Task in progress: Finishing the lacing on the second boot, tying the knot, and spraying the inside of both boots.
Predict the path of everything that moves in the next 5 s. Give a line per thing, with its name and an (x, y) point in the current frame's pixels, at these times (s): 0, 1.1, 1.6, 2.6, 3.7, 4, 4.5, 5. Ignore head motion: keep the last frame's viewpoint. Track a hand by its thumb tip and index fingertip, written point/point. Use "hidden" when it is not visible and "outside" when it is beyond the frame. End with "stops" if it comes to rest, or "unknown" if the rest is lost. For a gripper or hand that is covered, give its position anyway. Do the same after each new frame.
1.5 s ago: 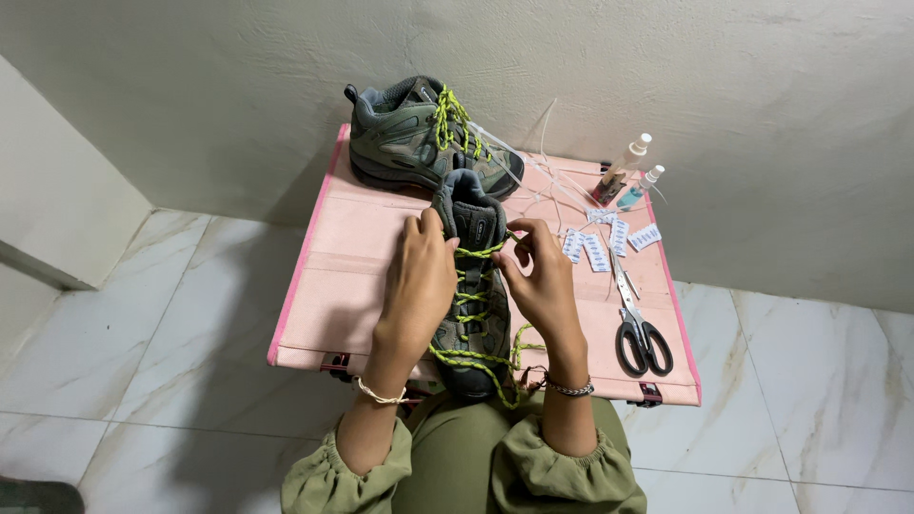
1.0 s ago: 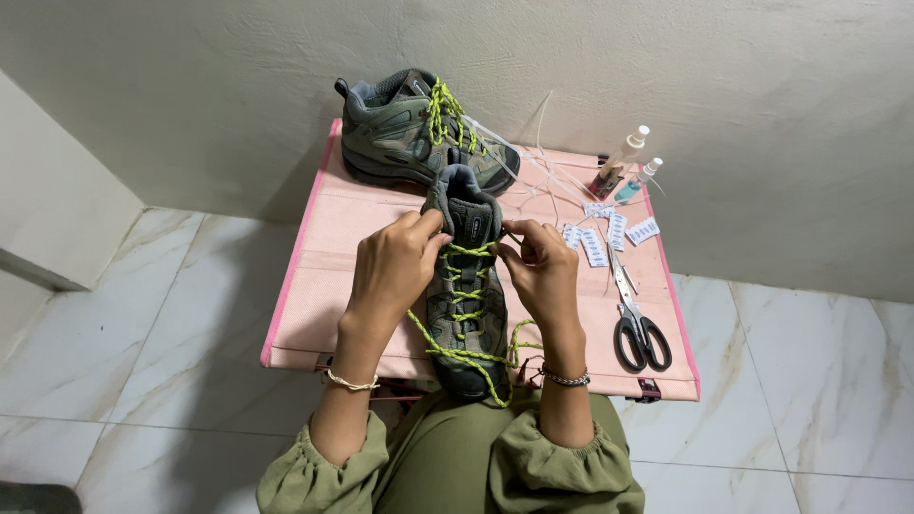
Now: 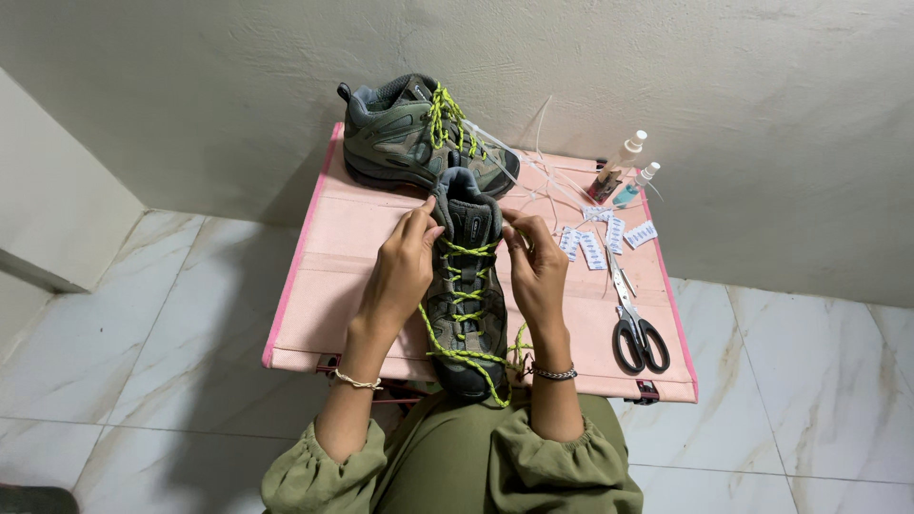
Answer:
left hand: (440, 226)/(437, 233) (432, 221)/(430, 232) (434, 223)/(429, 234) (484, 278)/(499, 265) (454, 249)/(466, 254) (454, 248)/(468, 254) (473, 268)/(479, 273) (449, 255)/(455, 244)
right hand: (506, 227)/(502, 230) (478, 231)/(498, 218) (476, 225)/(503, 221) (493, 292)/(474, 278) (496, 282)/(489, 246) (471, 273)/(469, 258) (487, 240)/(506, 225) (514, 267)/(502, 253)

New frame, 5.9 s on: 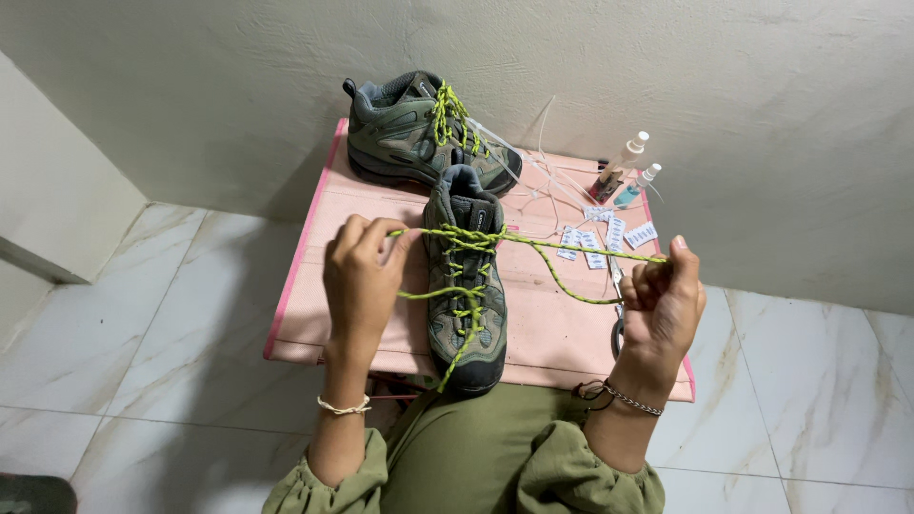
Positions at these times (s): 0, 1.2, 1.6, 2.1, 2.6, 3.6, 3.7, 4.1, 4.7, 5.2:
left hand: (417, 233)/(401, 234) (428, 223)/(427, 243) (421, 221)/(429, 243) (461, 220)/(480, 215) (487, 245)/(504, 225) (482, 219)/(469, 230) (480, 216)/(467, 228) (471, 212)/(462, 223) (407, 209)/(416, 222) (434, 251)/(428, 244)
right hand: (677, 240)/(672, 285) (517, 236)/(524, 253) (548, 228)/(538, 238) (529, 236)/(514, 207) (498, 243)/(494, 235) (492, 244)/(511, 250) (487, 245)/(507, 250) (487, 245)/(497, 247) (534, 256)/(541, 256) (545, 260)/(551, 258)

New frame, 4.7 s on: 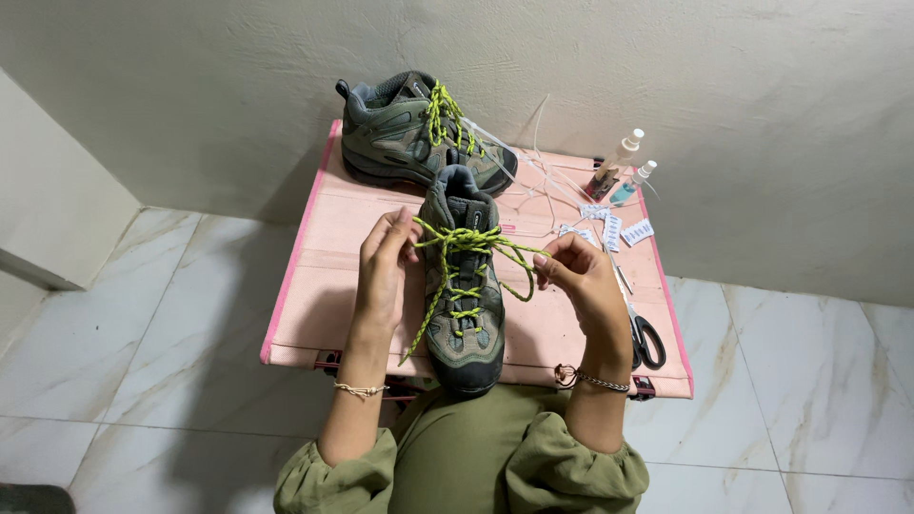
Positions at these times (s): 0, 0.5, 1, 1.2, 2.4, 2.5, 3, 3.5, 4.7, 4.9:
neon green shoelace: (466, 243) (465, 248) (468, 247) (472, 243) (475, 251) (474, 249) (489, 251) (507, 237) (510, 246) (510, 247)
left hand: (404, 211)/(413, 224) (432, 253)/(425, 246) (391, 212)/(401, 222) (383, 208)/(396, 219) (344, 213)/(356, 215) (340, 213)/(352, 213) (407, 213)/(419, 175) (497, 248)/(537, 228) (494, 224)/(487, 237) (479, 219)/(475, 231)
right hand: (533, 257)/(540, 257) (544, 260)/(550, 258) (546, 275)/(542, 275) (569, 254)/(558, 257) (551, 259)/(555, 275) (552, 259)/(556, 275) (560, 244)/(549, 213) (499, 237)/(489, 220) (492, 247)/(500, 231) (507, 237)/(514, 242)

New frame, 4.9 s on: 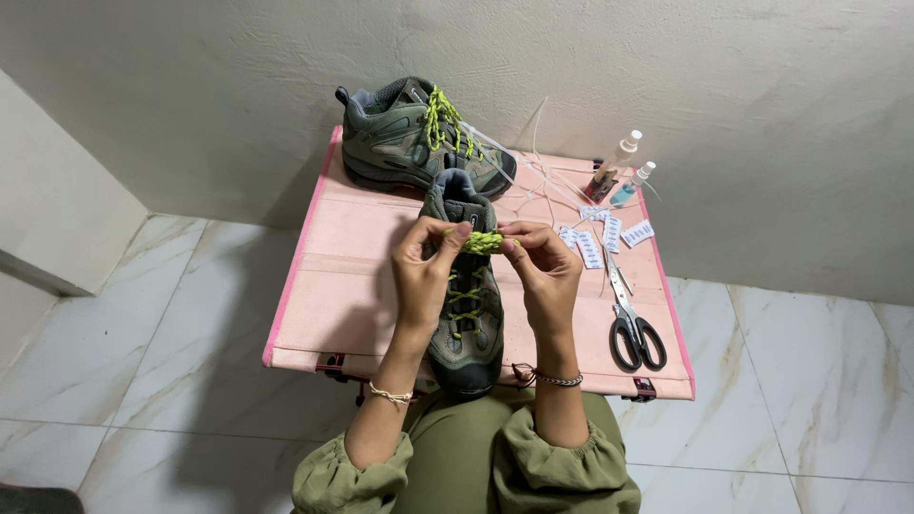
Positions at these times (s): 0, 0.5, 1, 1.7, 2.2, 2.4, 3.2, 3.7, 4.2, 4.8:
grey-green hiking boot: (463, 284) (463, 284) (459, 284) (442, 273) (446, 280) (446, 286) (423, 350) (451, 311) (460, 290) (461, 288)
neon green shoelace: (480, 244) (461, 247) (492, 261) stops
spray bottle with dark red liquid: (611, 168) (611, 168) (611, 168) (611, 168) (611, 168) (611, 168) (579, 207) (671, 282) (612, 306) (630, 300)
left hand: (470, 221)/(467, 232) (378, 230)/(382, 243) (510, 287)/(426, 233) (480, 266)/(438, 207) (476, 302)/(483, 219) (477, 319)/(469, 222) (452, 369)/(421, 297) (477, 351)/(459, 268) (490, 352)/(482, 257) (495, 343)/(479, 253)
right hand: (499, 239)/(506, 243) (544, 239)/(544, 248) (516, 250)/(491, 240) (551, 254)/(542, 236) (571, 244)/(536, 236) (578, 238)/(557, 239) (560, 203)/(571, 191) (636, 277)/(659, 213) (565, 322)/(563, 287) (575, 312)/(585, 282)

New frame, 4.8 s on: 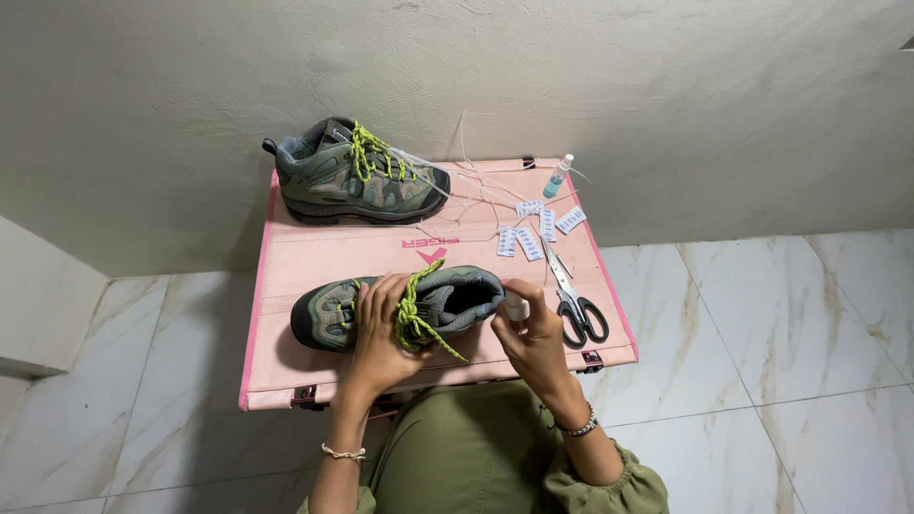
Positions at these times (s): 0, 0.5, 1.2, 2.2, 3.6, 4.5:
grey-green hiking boot: (400, 308) (399, 307) (366, 374) (345, 342) (380, 313) (413, 320)
spray bottle with dark red liquid: (513, 307) (518, 291) (512, 201) (488, 179) stops
left hand: (441, 351)/(409, 275) (437, 344)/(403, 270) (402, 400)/(358, 338) (386, 361)/(339, 303) (418, 339)/(379, 271) (371, 350)/(336, 317)
right hand: (501, 312)/(503, 286) (500, 304)/(511, 262) (492, 206)/(512, 183) (512, 225)/(505, 226) (484, 278)/(468, 261) (452, 356)/(485, 306)

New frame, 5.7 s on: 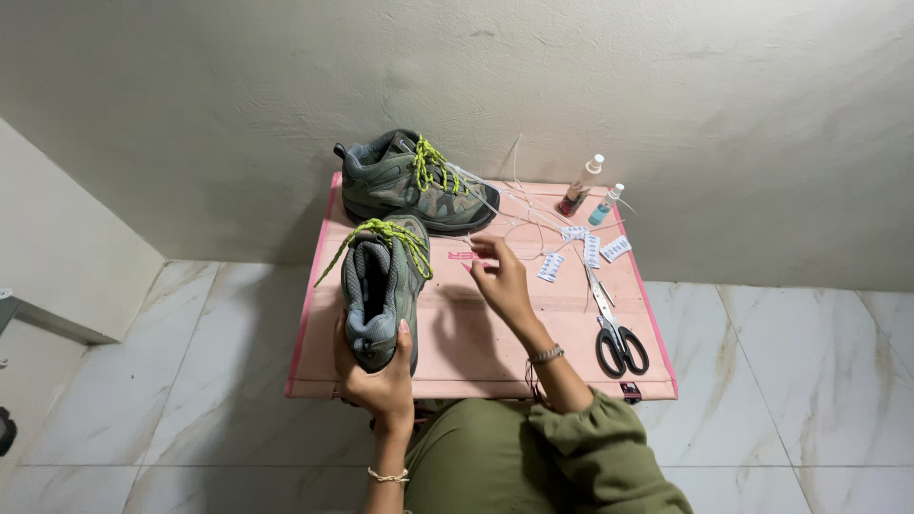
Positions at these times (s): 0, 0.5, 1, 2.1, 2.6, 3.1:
grey-green hiking boot: (383, 290) (353, 323) (284, 311) (395, 283) (424, 315) (420, 305)
grey-green hiking boot: (414, 186) (414, 188) (402, 203) (455, 277) (491, 325) (489, 308)
left hand: (396, 323)/(345, 317) (366, 365)/(312, 363) (299, 346)/(249, 350) (420, 328)/(366, 310) (459, 366)/(394, 333) (484, 376)/(440, 366)
right hand: (476, 262)/(472, 242) (364, 202)/(379, 169) (414, 214)/(415, 192) (448, 350)/(473, 317) (487, 389)/(505, 339) (514, 378)/(555, 341)

